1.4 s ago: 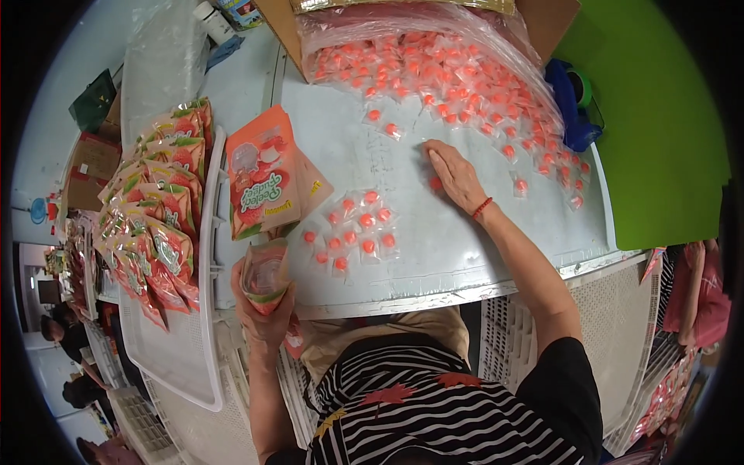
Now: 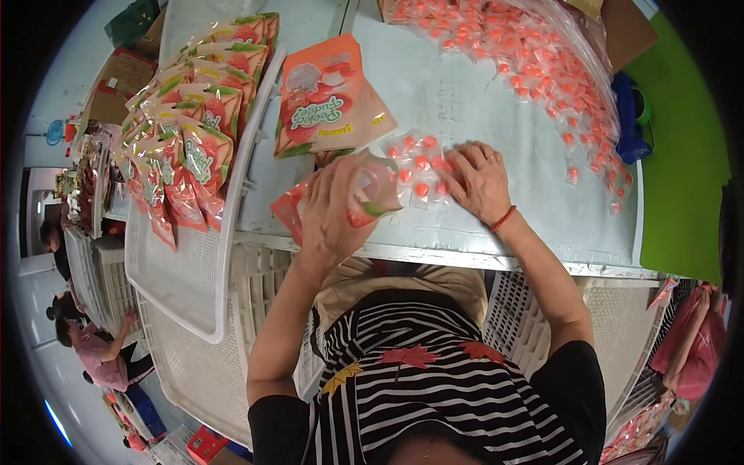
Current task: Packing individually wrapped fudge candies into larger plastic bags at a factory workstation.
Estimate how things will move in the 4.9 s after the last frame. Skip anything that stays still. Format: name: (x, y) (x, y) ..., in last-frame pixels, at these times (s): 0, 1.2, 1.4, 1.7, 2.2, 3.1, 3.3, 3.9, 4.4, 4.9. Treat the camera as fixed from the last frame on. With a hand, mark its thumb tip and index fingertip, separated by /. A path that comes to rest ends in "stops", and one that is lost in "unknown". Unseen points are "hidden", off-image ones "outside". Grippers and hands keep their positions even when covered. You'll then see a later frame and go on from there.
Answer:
orange Peeled Fudge pouch: (339, 200) (348, 181) (362, 162) (290, 161) (332, 179) (351, 167) (313, 174) (350, 165) (364, 156) (365, 161)
bunch of wrapped red candies: (414, 169) (414, 169) (414, 169) (419, 162) (436, 125) (436, 113) (452, 135) (447, 136) (417, 89) hidden
left hand: (382, 208)/(355, 155) (404, 181)/(384, 124) (392, 168)/(357, 108) (330, 154)/(256, 115) (374, 186)/(347, 131) (382, 175)/(337, 122) (347, 178)/(284, 133) (379, 176)/(332, 122) (404, 160)/(374, 104) (410, 163)/(375, 102)
right hand: (447, 176)/(452, 154) (394, 137)/(394, 140) (404, 125)/(411, 119) (361, 210)/(364, 171) (424, 113)/(420, 116) (438, 118)/(431, 111) (433, 110)/(439, 91) (434, 129)/(446, 130) (413, 83)/(403, 90) (404, 99)/(391, 101)

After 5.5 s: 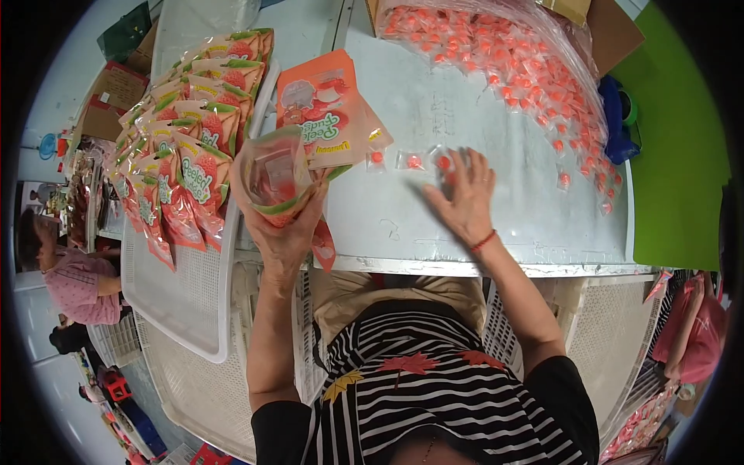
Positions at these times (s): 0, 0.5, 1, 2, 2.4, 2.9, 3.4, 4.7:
orange Peeled Fudge pouch: (288, 192) (290, 200) (326, 186) (396, 150) (411, 160) (405, 226) (403, 205) (411, 210)
few wrapped red candies: (428, 163) (387, 148) (406, 167) hidden hidden hidden hidden hidden
left hand: (312, 188)/(249, 159) (329, 203)/(250, 165) (361, 193)/(291, 146) (435, 162)/(383, 101) (398, 179)/(387, 118) (394, 186)/(407, 184) (388, 200)/(401, 186) (366, 177)/(368, 180)
right hand: (428, 188)/(454, 153) (375, 160)/(398, 125) (400, 168)/(406, 153) (382, 144)/(400, 128) (448, 176)/(445, 166) (441, 236)/(451, 209) (439, 220)/(449, 208) (439, 209)/(437, 185)

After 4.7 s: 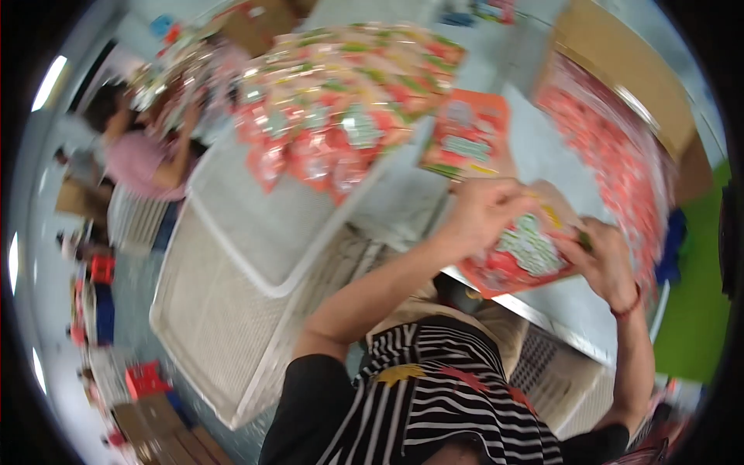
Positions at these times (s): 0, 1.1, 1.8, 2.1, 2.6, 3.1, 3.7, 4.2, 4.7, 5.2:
orange Peeled Fudge pouch: (523, 244) (223, 126) (251, 104) (252, 112) (259, 121) stops
orange Peeled Fudge pouch: (468, 135) (468, 135) (468, 135) (468, 135) (468, 135) (471, 137) (524, 175) (515, 180) (535, 217) (523, 239)
orange Peeled Fudge pouch: hidden hidden hidden hidden hidden hidden (541, 168) (538, 184) (512, 169) (512, 169)
left hand: (528, 200)/(521, 204) (243, 138)/(219, 131) (269, 112)/(243, 114) (241, 129)/(233, 135) (256, 77)/(246, 71) (446, 171)/(456, 155) (510, 213)/(500, 205) (515, 221)/(528, 203) (533, 266)/(553, 248) (514, 276)/(551, 234)
right hand: (558, 247)/(560, 230) (328, 180)/(321, 165) (497, 234)/(493, 236) (493, 261)/(490, 260) (507, 278)/(506, 275) (522, 286)/(519, 282) (529, 215)/(520, 224) (515, 232)/(516, 236) (543, 224)/(529, 214) (541, 243)/(529, 235)

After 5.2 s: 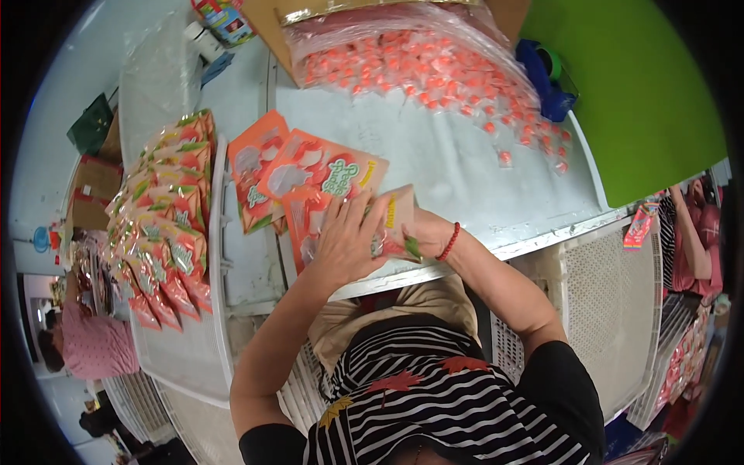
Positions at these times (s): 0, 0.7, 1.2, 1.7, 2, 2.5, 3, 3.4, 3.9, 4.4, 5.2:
orange Peeled Fudge pouch: (351, 228) (322, 215) (310, 229) (306, 277) (303, 286) (294, 288) (298, 293) (298, 294) (295, 287) (297, 283) (313, 227)
bunch of wrapped red candies: hidden (443, 96) (445, 178) (427, 189) (420, 192) (420, 192) (422, 195) (409, 199) (366, 207) (371, 224) (369, 224)
left hand: (384, 255)/(380, 196) (355, 204)/(327, 171) (337, 210)/(300, 170) (333, 267)/(290, 233) (324, 272)/(282, 243) (311, 274)/(269, 249) (316, 279)/(272, 256) (316, 283)/(274, 257) (317, 276)/(272, 251) (320, 277)/(278, 248) (329, 212)/(305, 187)
right hand: (379, 211)/(366, 211) (423, 103)/(429, 84) (445, 192)/(456, 142) (438, 161)/(434, 139) (425, 110)/(410, 114) (462, 161)/(447, 155) (434, 220)/(430, 202) (409, 224)/(414, 175) (357, 245)/(352, 217) (376, 120)/(375, 102) (379, 197)/(378, 178)

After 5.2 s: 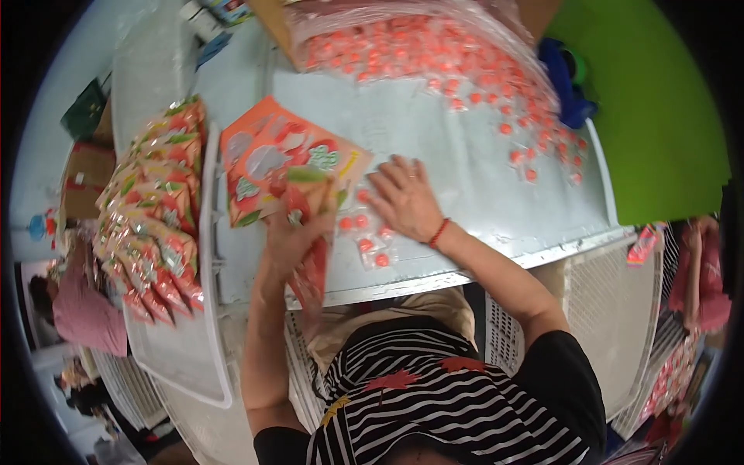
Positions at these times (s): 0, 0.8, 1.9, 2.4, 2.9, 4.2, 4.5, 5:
orange Peeled Fudge pouch: (305, 232) (254, 217) (270, 278) (263, 278) (259, 282) (255, 282) (257, 278) (294, 258)
small bunch of wrapped red candies: hidden hidden (521, 126) (483, 158) (487, 158) (487, 163) (485, 161) (452, 168)
left hand: (322, 217)/(297, 187) (277, 201)/(264, 176) (285, 265)/(264, 243) (280, 266)/(259, 244) (277, 269)/(257, 251) (274, 271)/(254, 252) (273, 266)/(254, 248) (307, 269)/(263, 232)
right hand: (376, 198)/(376, 178) (479, 158)/(496, 140) (513, 131)/(522, 114) (547, 141)/(533, 134) (508, 131)/(500, 124) (518, 123)/(514, 109) (483, 185)/(487, 138) (450, 197)/(451, 163)

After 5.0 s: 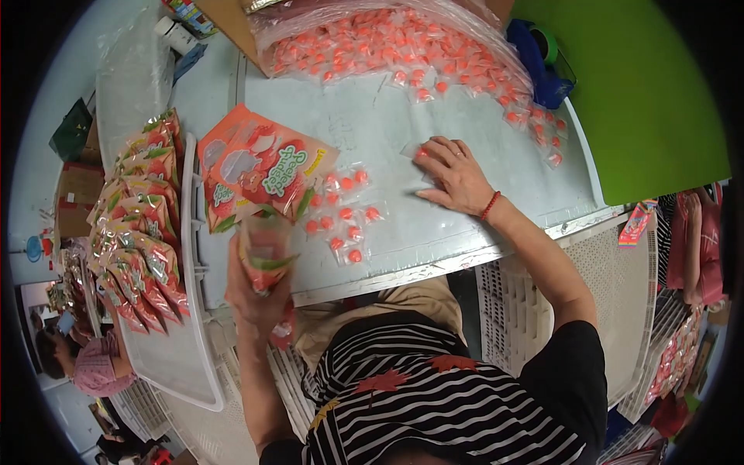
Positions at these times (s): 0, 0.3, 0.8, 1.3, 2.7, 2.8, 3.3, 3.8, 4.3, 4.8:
orange Peeled Fudge pouch: (267, 258) (256, 276) (270, 259) (303, 217) (233, 232) (236, 246) (265, 229) (282, 219) (278, 219) (222, 239)
bunch of wrapped red candies: (342, 214) (342, 214) (342, 214) (342, 214) (339, 201) (344, 192) (344, 185) (323, 172) hidden hidden
small bunch of wrapped red candies: (425, 158) (441, 171) (432, 173) (418, 157) hidden hidden hidden hidden hidden hidden
left hand: (282, 268)/(236, 234) (275, 275)/(232, 244) (292, 265)/(244, 228) (337, 232)/(286, 185) (266, 225)/(203, 212) (264, 240)/(201, 229) (293, 226)/(237, 189) (322, 225)/(269, 185) (324, 220)/(274, 185) (259, 238)/(193, 228)
right hand: (424, 188)/(422, 153) (530, 116)/(506, 107) (428, 215)/(413, 161) (406, 156)/(408, 153) (321, 263)/(319, 222) (329, 242)/(329, 209) (340, 203)/(343, 192) (318, 133)/(318, 138) (261, 216)/(272, 196) (270, 132)/(284, 115)

